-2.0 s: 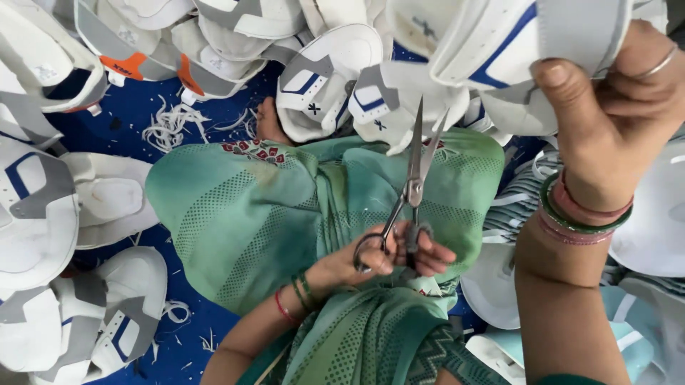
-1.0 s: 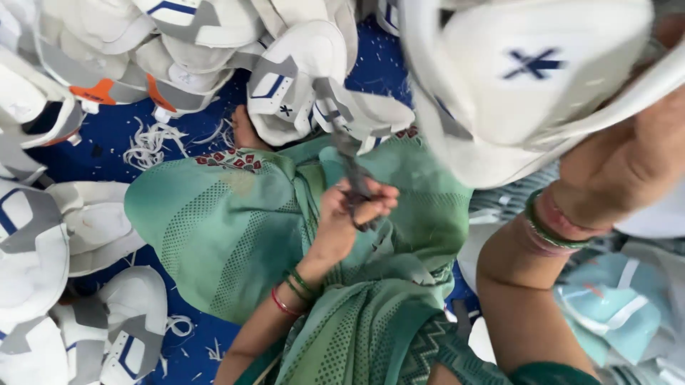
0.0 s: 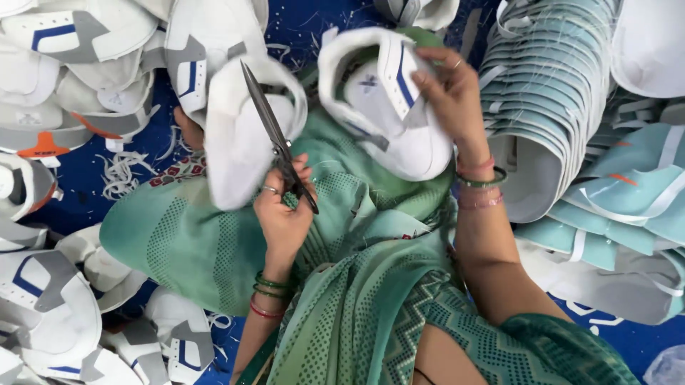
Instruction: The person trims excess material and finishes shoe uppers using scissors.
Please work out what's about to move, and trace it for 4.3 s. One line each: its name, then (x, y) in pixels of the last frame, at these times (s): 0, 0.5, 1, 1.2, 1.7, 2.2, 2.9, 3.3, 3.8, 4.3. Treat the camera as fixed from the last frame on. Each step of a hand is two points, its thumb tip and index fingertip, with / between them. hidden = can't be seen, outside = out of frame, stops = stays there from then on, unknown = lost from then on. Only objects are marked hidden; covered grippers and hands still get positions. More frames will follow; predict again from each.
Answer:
large metal scissors: (281, 152) (278, 137) (314, 156) (326, 152) (337, 154) (334, 156) (310, 160) (320, 158) (288, 152) (330, 101)
white shoe upper with blue stripes: (387, 102) (384, 99) (378, 105) (378, 106) (376, 107) (374, 107) (373, 101) (373, 102) (367, 99) (430, 86)
white shoe upper with blue stripes: (252, 128) (236, 105) (103, 114) (59, 123) stops
left hand: (309, 184)/(301, 167) (262, 156)/(244, 132) (274, 180)/(271, 157) (285, 167)/(284, 149) (295, 166)/(296, 149) (294, 173)/(295, 157) (270, 177)/(269, 153) (281, 172)/(281, 156) (286, 168)/(268, 158) (360, 131)/(344, 120)
right hand: (421, 66)/(423, 45) (405, 138)/(396, 122) (417, 123)/(417, 123) (419, 119)/(419, 121) (419, 121)/(419, 122) (423, 118)/(423, 119) (387, 138)/(385, 134) (406, 125)/(411, 124) (360, 135)/(356, 107) (482, 88)/(492, 62)

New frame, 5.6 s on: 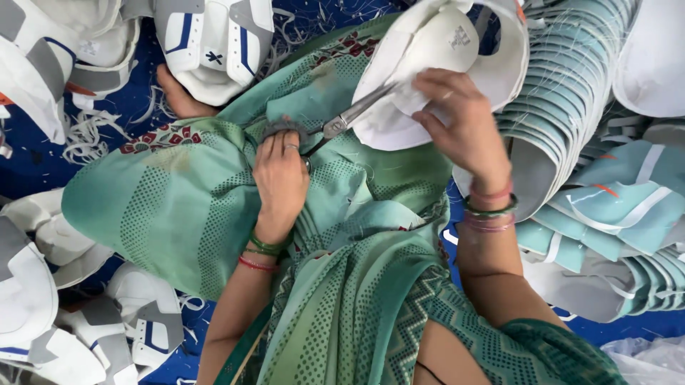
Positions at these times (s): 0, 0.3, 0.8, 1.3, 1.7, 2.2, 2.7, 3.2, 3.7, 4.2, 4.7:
large metal scissors: (335, 126) (336, 129) (342, 129) (357, 36) (255, 38) (213, 111) (266, 126) (230, 77) (121, 116) (136, 112) (175, 103)
white shoe upper with blue stripes: (441, 70) (437, 67) (437, 66) (437, 68) (434, 52) (367, 73) (372, 49) (336, 188) (311, 120) (329, 110) (331, 102)
left hand: (297, 158)/(294, 129) (298, 158)/(295, 131) (298, 156)/(300, 134) (382, 83)/(356, 54) (341, 89)/(321, 79) (316, 135)/(292, 126) (255, 171)/(243, 163) (279, 142)/(287, 128) (267, 155)/(220, 137) (275, 148)/(236, 119) (288, 150)/(259, 118)
right hand: (418, 111)/(420, 87) (414, 99)/(411, 88) (421, 84)/(424, 84) (393, 195)/(391, 191) (457, 147)/(451, 100) (488, 86)/(386, 56) (479, 69)/(387, 56) (372, 154)/(362, 144) (385, 111)/(394, 58) (397, 97)/(418, 48) (402, 99)/(429, 53)

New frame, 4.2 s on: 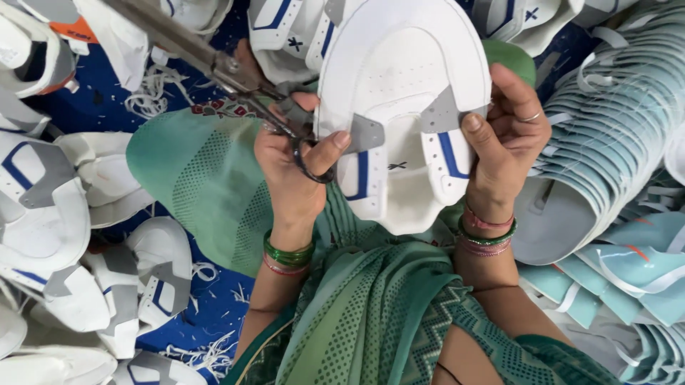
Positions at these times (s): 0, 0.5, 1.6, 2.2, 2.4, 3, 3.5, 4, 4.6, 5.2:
large metal scissors: (233, 75) (264, 76) outside (146, 152) (239, 120) (284, 59) (332, 81) (350, 37) (358, 126) (393, 151)
white shoe upper with blue stripes: (405, 112) (407, 106) (24, 158) outside outside outside hidden hidden hidden hidden
white shoe upper with blue stripes: (289, 30) (289, 30) (289, 30) (301, 8) outside outside (472, 46) (453, 96) (455, 88) (449, 91)
left hand: (344, 136)/(313, 103) (351, 142)/(330, 108) (40, 215)/(6, 260) (229, 151)/(195, 142) (285, 151)/(262, 126) (310, 115)/(311, 98) (372, 130)/(351, 109) (374, 87)/(367, 62) (334, 157)/(332, 126) (350, 168)/(353, 152)
right hand: (464, 116)/(493, 77) (468, 118)/(505, 82) (405, 126)/(411, 94) (315, 50)/(334, 21) (336, 30)/outside (378, 33)/outside (475, 111)/(478, 86) (469, 163)/(471, 149) (483, 121)/(486, 117) (537, 109)/(541, 111)

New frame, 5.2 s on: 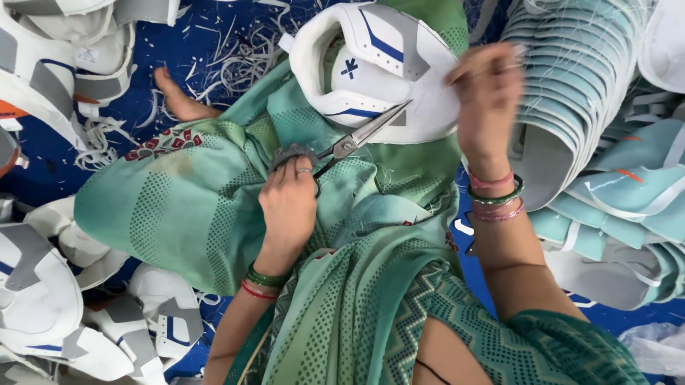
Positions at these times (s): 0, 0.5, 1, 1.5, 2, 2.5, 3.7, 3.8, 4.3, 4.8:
large metal scissors: (344, 148) (323, 142) (347, 141) (344, 133) (285, 145) (332, 67) (322, 117) (322, 112) (307, 102) (334, 117)
white shoe upper with blue stripes: (375, 75) (376, 76) (374, 80) (379, 76) (368, 77) (434, 54) stops
left hand: (304, 177)/(302, 160) (305, 183)/(293, 161) (308, 174)/(303, 149) (309, 170)/(309, 156) (317, 165)/(292, 156) (358, 113)/(343, 109) (283, 136)/(281, 116) (282, 135)/(278, 110) (280, 139)/(271, 115) (291, 135)/(291, 116)
right hand: (470, 69)/(475, 71) (435, 85)/(426, 68) (443, 90)/(437, 75) (527, 47)/(539, 39) (393, 115)/(399, 65) (539, 68)/(546, 48) (421, 67)/(421, 70) (421, 64)/(422, 68) (397, 107)/(391, 95) (417, 72)/(417, 76)

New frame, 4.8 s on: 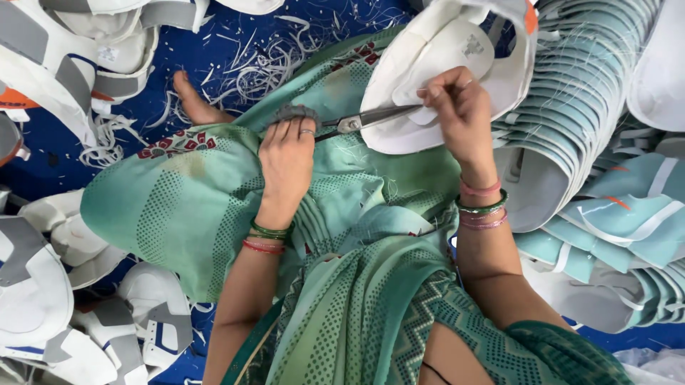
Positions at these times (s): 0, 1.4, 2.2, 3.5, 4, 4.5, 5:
large metal scissors: (349, 124) (288, 111) (271, 151) (305, 169) (303, 149) (308, 152) (266, 140)
white shoe upper with blue stripes: (447, 71) (388, 42) (449, 32) (449, 29) (466, 33) (447, 38) (406, 24)
left hand: (306, 138)/(307, 120) (352, 156)/(336, 143) (270, 187)/(257, 162) (259, 192)/(257, 169) (282, 181)/(266, 150) (270, 178)/(264, 159) (301, 183)/(290, 161)
right hand: (432, 87)/(433, 91) (435, 53)/(407, 24) (531, 42)/outside (528, 51)/outside (510, 51)/(458, 4) (501, 52)/(444, 13) (462, 69)/(442, 19)

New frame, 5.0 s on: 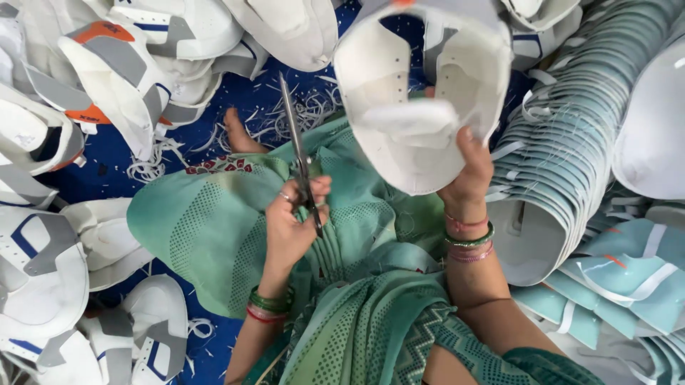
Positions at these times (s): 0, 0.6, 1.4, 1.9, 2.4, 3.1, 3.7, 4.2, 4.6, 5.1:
large metal scissors: (302, 166) (305, 165) (304, 168) (327, 175) (276, 152) (76, 56) (197, 157) (344, 117) (348, 155) (371, 189)
white shoe upper with blue stripes: (120, 80) (120, 80) (120, 80) (120, 80) (120, 80) (90, 100) (291, 105) (434, 154) (441, 139) (433, 137)
white shoe upper with blue stripes: (423, 94) (407, 72) (395, 75) (392, 95) (345, 146) outside outside hidden hidden hidden
left hand: (324, 207)/(318, 186) (276, 198)/(272, 174) (277, 201)/(270, 180) (300, 200)/(294, 174) (328, 204)/(309, 187) (145, 83)/(100, 89) (299, 183)/(280, 136) (361, 158)/(354, 158) (365, 187)/(359, 164) (334, 206)/(339, 179)
right hand: (471, 126)/(456, 90) (426, 149)/(452, 96) (415, 148)/(437, 97) (431, 135)/(448, 82) (360, 189)/(363, 142) (498, 326)/(481, 317) (319, 189)/(359, 121) (492, 176)/(503, 154) (485, 173)/(488, 162) (450, 169)/(453, 165)

